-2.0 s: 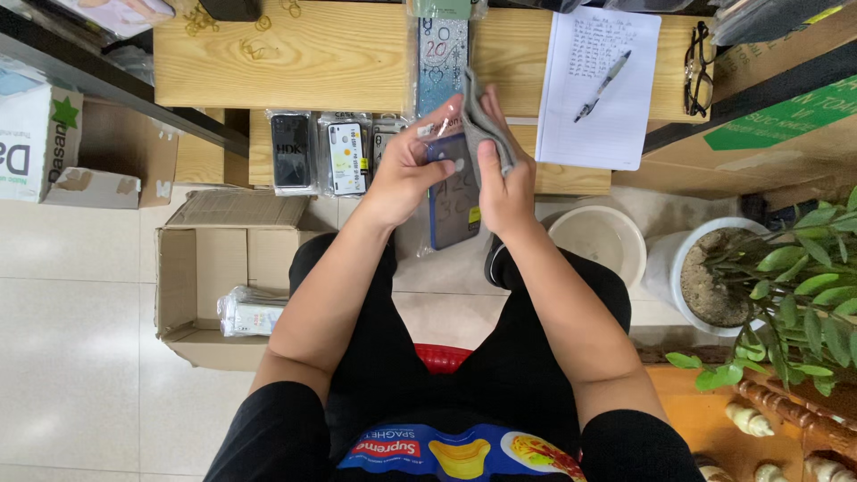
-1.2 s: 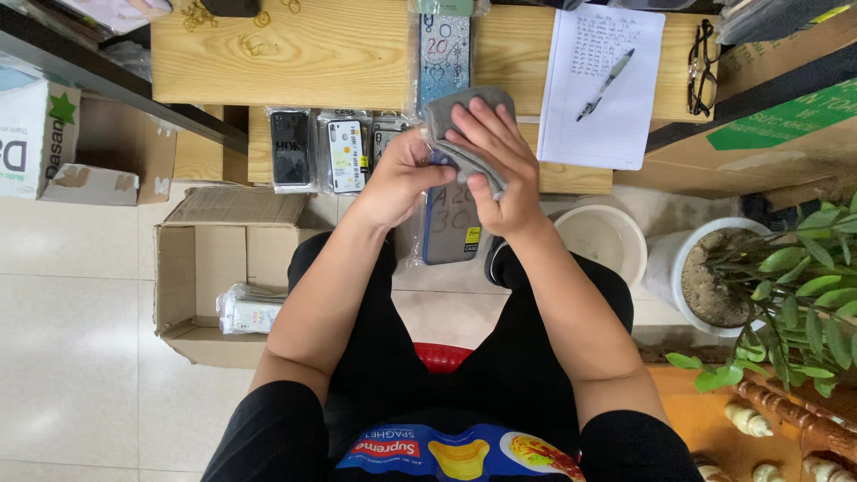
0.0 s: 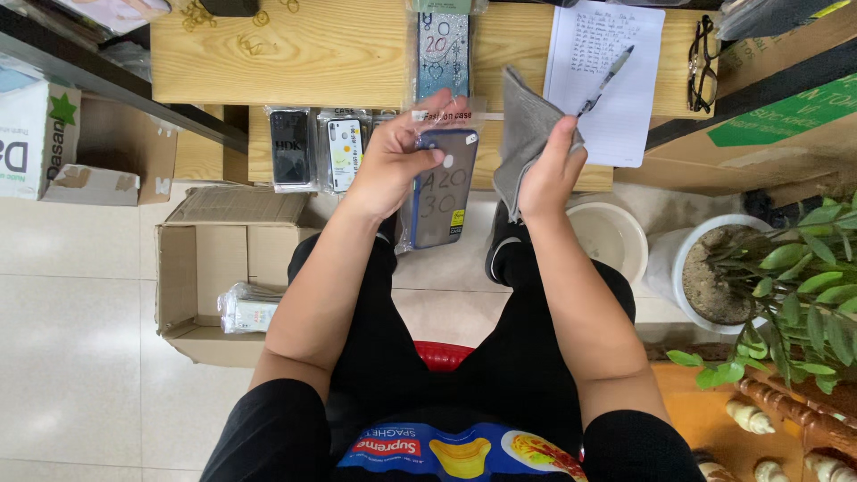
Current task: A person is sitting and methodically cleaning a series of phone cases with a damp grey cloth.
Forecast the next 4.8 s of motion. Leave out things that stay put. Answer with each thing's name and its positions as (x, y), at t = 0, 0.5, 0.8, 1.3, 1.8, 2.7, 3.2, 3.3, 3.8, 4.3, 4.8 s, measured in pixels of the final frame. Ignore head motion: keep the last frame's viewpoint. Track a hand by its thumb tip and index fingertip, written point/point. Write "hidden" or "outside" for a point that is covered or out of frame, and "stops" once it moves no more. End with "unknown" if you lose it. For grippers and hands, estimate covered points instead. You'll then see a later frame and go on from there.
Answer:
blue-edged phone case in clear plastic bag: (442, 183) (446, 193) (448, 193) (443, 172) (449, 180) (455, 170) (452, 172) (455, 178) (456, 185) (442, 215) (451, 206)
grey cloth: (526, 137) (465, 141) (462, 142) (501, 149) (464, 137) (499, 143) (507, 129) (487, 138) (518, 131) (469, 147) (469, 145)
left hand: (449, 165)/(448, 103) (461, 166)/(471, 131) (464, 164)/(480, 154) (451, 149)/(449, 101) (463, 148)/(474, 136) (460, 164)/(454, 107) (452, 164)/(458, 99) (456, 179)/(465, 121) (457, 174)/(467, 108) (465, 184)/(479, 161) (454, 189)/(465, 149)
right hand: (572, 117)/(538, 123) (466, 181)/(442, 138) (453, 190)/(430, 147) (534, 134)/(497, 110) (468, 172)/(442, 133) (513, 151)/(492, 112) (517, 137)/(506, 108) (489, 153)/(479, 111) (532, 132)/(520, 96) (447, 212)/(429, 148) (467, 195)/(445, 153)

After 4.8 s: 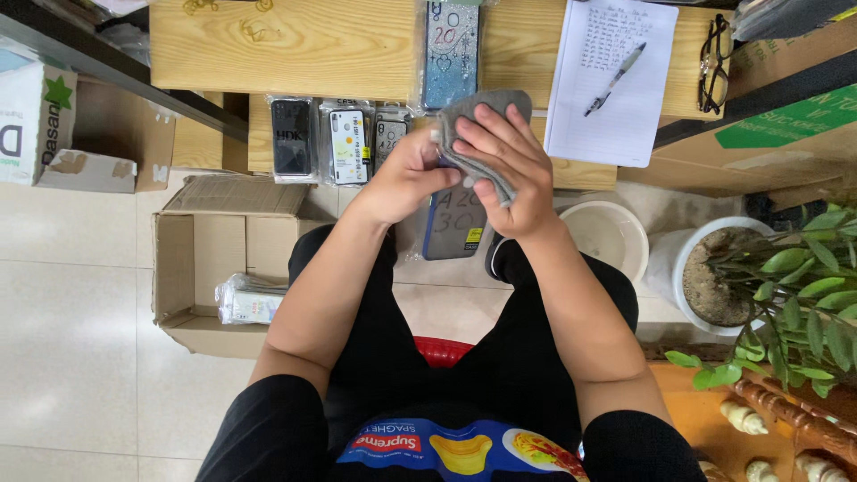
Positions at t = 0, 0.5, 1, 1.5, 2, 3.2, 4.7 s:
blue-edged phone case in clear plastic bag: (457, 202) (448, 226) (452, 187) (454, 178) (440, 102) (470, 152) (424, 79)
grey cloth: (479, 141) (476, 153) (508, 139) (486, 124) (447, 140) (497, 104) (507, 150)
left hand: (461, 184)/(473, 144) (479, 187)/(489, 145) (444, 148)/(448, 84) (442, 115)/(466, 120) (381, 90)/(430, 87) (453, 132)/(486, 114) (449, 126)/(456, 126)
right hand: (476, 192)/(454, 148) (445, 215)/(426, 160) (520, 151)/(494, 119) (450, 184)/(450, 112) (425, 203)/(414, 148) (466, 174)/(459, 91) (546, 140)/(503, 99)

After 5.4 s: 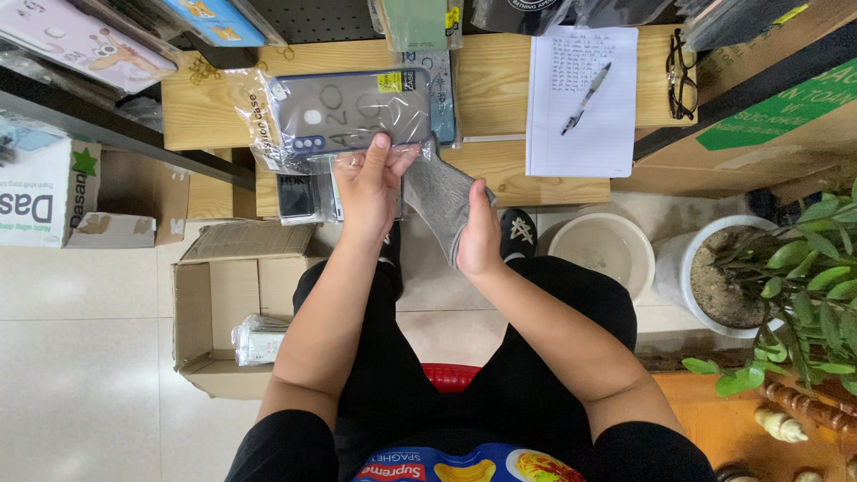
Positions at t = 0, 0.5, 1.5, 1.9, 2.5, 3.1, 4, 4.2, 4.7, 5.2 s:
blue-edged phone case in clear plastic bag: (345, 112) (405, 135) (360, 123) (400, 143) (414, 127) (445, 144) (412, 143) (438, 141) (477, 218) (445, 205)
grey cloth: (441, 195) (496, 163) (456, 200) (489, 174) (496, 176) (437, 194) (415, 229) (434, 199) (510, 144) (468, 168)
left hand: (385, 143)/(385, 174) (438, 168)/(439, 192) (397, 154)/(392, 187) (437, 165)/(438, 200) (431, 168)/(407, 131) (406, 179)/(441, 165) (379, 156)/(404, 129) (396, 168)/(433, 146) (481, 222)/(488, 173) (461, 190)/(461, 175)
right hand: (484, 187)/(482, 165) (530, 165)/(490, 138) (468, 194)/(470, 167) (515, 176)/(484, 135) (477, 174)/(486, 150) (417, 248)/(403, 183) (398, 282)/(391, 210) (414, 240)/(411, 177) (512, 155)/(503, 109) (460, 217)/(447, 154)

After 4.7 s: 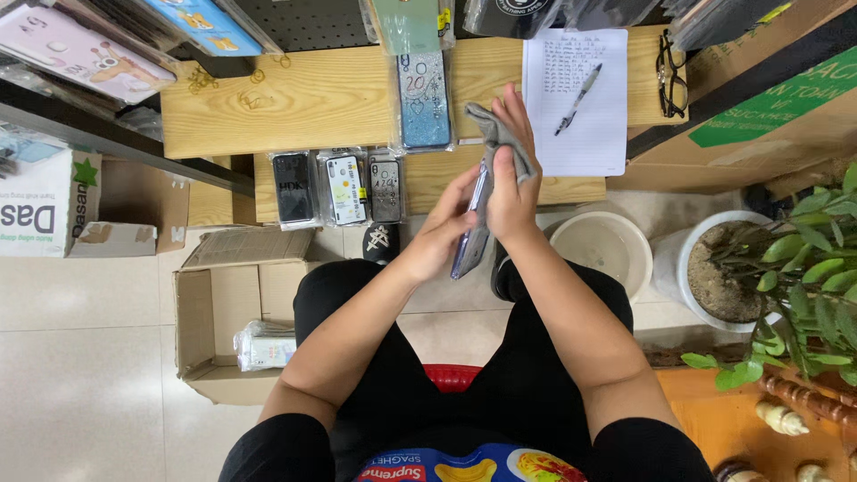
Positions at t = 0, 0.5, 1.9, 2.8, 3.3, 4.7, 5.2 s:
blue-edged phone case in clear plastic bag: (473, 218) (441, 206) (437, 200) (441, 212) (435, 243) (432, 211) (449, 207)
grey cloth: (502, 145) (462, 169) (457, 165) (480, 154) (446, 183) (429, 181) (478, 168)
left hand: (476, 221)/(482, 174) (456, 191)/(456, 177) (439, 194)/(447, 163) (450, 198)/(450, 146) (450, 216)/(464, 184) (449, 200)/(457, 160) (447, 210)/(457, 145)
right hand: (505, 155)/(494, 111) (456, 217)/(442, 155) (461, 218)/(445, 153) (478, 187)/(473, 136) (418, 242)/(399, 195) (434, 209)/(417, 162) (465, 134)/(476, 142)

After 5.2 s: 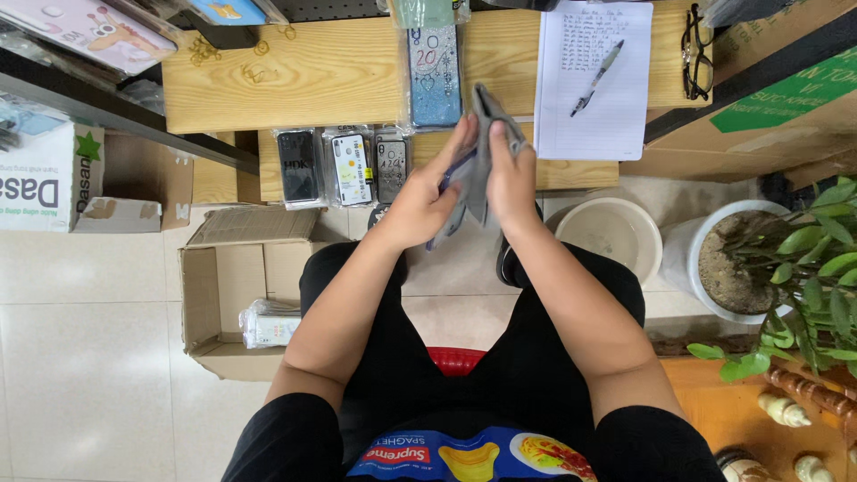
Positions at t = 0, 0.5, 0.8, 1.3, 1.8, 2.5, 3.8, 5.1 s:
blue-edged phone case in clear plastic bag: (459, 187) (447, 182) (467, 192) (449, 185) (456, 206) (444, 161) (441, 111) (442, 89)
grey cloth: (490, 147) (458, 160) (488, 137) (485, 134) (507, 122) (449, 149) (439, 164) (438, 165)
left hand: (456, 191)/(470, 122) (439, 190)/(448, 107) (457, 210)/(482, 138) (439, 192)/(441, 106) (450, 194)/(460, 133) (401, 132)/(443, 122) (409, 126)/(455, 124) (403, 141)/(447, 123)
right hand: (478, 110)/(488, 120) (467, 176)/(454, 135) (492, 134)/(490, 104) (487, 157)/(472, 110) (502, 116)/(503, 120) (415, 189)/(412, 145) (410, 205)/(405, 152) (410, 215)/(409, 149)

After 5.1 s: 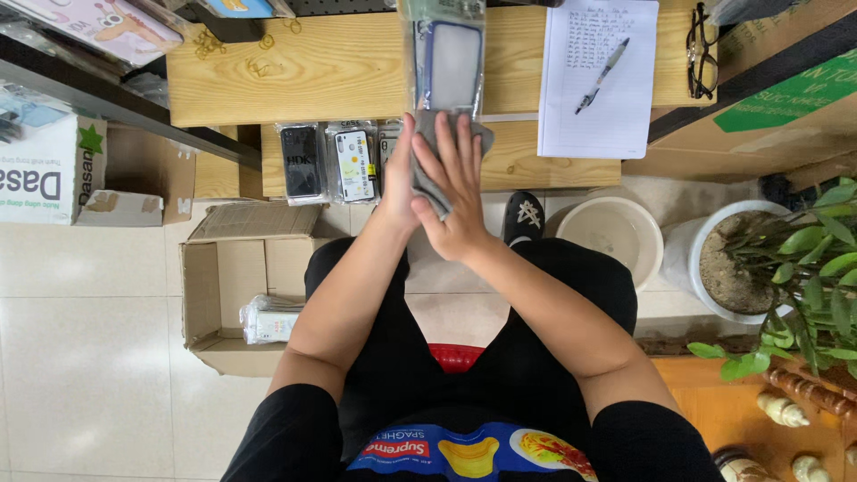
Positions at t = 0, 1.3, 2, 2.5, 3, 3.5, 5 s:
blue-edged phone case in clear plastic bag: (450, 83) (397, 76) (482, 142) (409, 90) (467, 137) (452, 144) (418, 114)
grey cloth: (446, 158) (491, 133) (538, 110) (472, 150) (506, 116) (535, 116) (465, 157)
left hand: (411, 135)/(454, 117) (394, 118)/(377, 68) (461, 186)/(467, 126) (406, 127)/(386, 81) (462, 180)/(465, 129) (449, 174)/(455, 132) (418, 119)/(416, 93)
right hand: (417, 208)/(417, 142) (496, 166)/(479, 110) (524, 124)/(555, 73) (478, 180)/(471, 125) (503, 152)/(518, 89) (556, 123)/(554, 79) (458, 174)/(461, 122)

